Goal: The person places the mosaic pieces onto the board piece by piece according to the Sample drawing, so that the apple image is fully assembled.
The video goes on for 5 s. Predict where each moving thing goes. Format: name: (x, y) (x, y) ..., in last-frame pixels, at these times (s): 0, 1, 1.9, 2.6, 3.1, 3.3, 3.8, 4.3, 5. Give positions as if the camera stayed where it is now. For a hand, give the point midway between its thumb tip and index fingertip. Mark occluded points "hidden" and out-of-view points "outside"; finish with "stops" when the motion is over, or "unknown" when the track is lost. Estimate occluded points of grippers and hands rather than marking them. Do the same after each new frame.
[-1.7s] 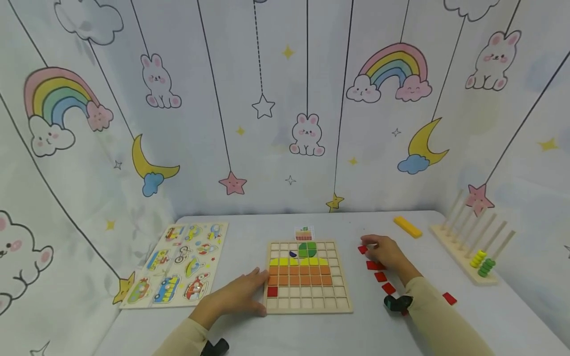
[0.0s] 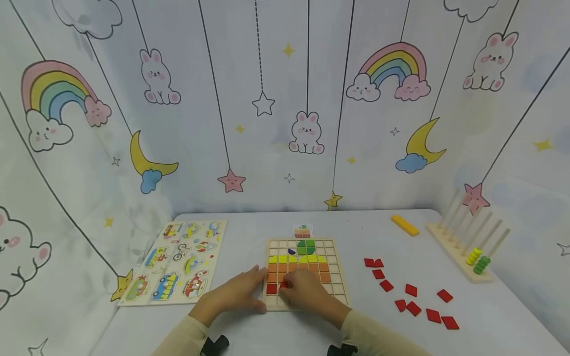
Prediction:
red square mosaic tile: (411, 290) (411, 290) (413, 286) (359, 253) (296, 284) stops
right hand: (283, 291) (386, 258) (410, 290) (362, 256) (295, 288) (295, 289) (295, 292) (384, 265) (386, 284)

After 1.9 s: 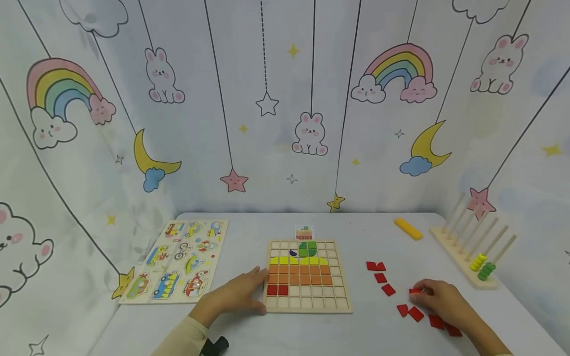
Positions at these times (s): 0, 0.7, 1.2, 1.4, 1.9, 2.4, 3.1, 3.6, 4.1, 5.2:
red square mosaic tile: (415, 291) (361, 256) (297, 286) stops
red square mosaic tile: (388, 290) (388, 290) (388, 290) (388, 290) (388, 290) (388, 290) (388, 290) (395, 286) (399, 280) (312, 280)
right hand: (412, 295) (364, 259) (296, 290) (296, 291) (295, 294) (386, 269) (388, 288) (394, 286) (395, 273) (312, 282)

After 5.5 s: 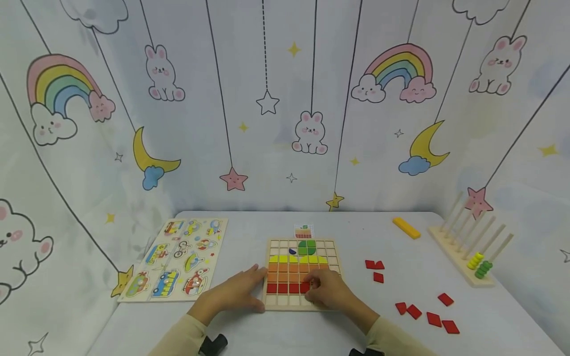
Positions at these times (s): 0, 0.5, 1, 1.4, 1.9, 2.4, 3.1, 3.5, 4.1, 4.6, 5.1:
red square mosaic tile: (379, 278) (379, 278) (379, 278) (380, 272) (356, 263) (315, 289) stops
red square mosaic tile: (371, 264) (371, 264) (371, 264) (371, 264) (371, 264) (371, 264) (371, 264) (368, 261) (363, 257) (338, 272) (329, 288)
right hand: (305, 293) (356, 268) (379, 278) (380, 276) (358, 263) (316, 293) (316, 295) unknown

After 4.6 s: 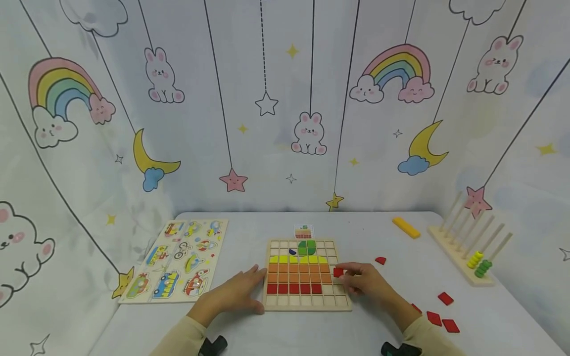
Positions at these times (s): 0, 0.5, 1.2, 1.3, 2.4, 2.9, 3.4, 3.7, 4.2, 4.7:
red square mosaic tile: (338, 272) (329, 288) stops
red square mosaic tile: (445, 299) (445, 299) (445, 299) (446, 299) (450, 298) (441, 275) (441, 282) (440, 285) (439, 292) (439, 292)
right hand: (339, 274) (327, 290) (385, 275) (413, 274) (447, 295) (442, 276) unknown

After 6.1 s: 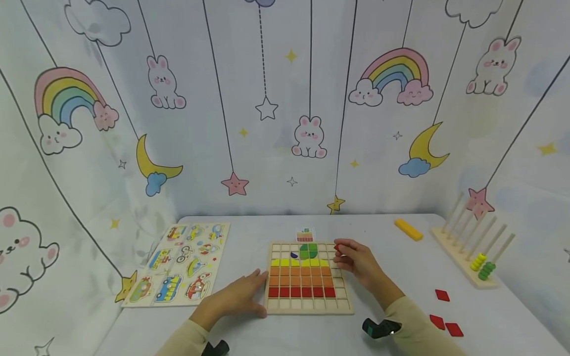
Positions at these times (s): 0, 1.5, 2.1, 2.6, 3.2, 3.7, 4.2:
red quarter-circle mosaic tile: (338, 252) (273, 300) stops
right hand: (340, 245) (275, 300) (275, 306) (325, 287) (442, 282) (436, 293) (441, 292)

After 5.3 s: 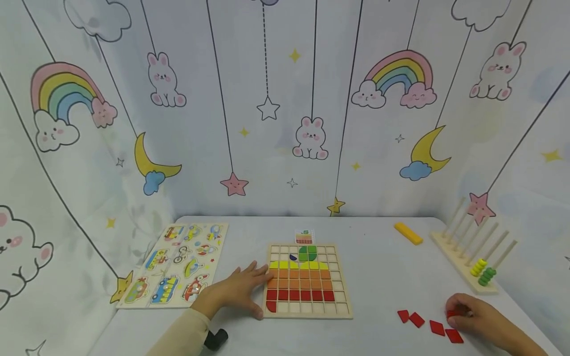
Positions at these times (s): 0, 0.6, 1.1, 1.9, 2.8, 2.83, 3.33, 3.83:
red square mosaic tile: (453, 313) (435, 278) (390, 267) (309, 280) (282, 306) stops
right hand: (448, 316) (438, 276) (391, 266) (310, 280) (282, 313) (282, 313) (383, 290) (459, 319)

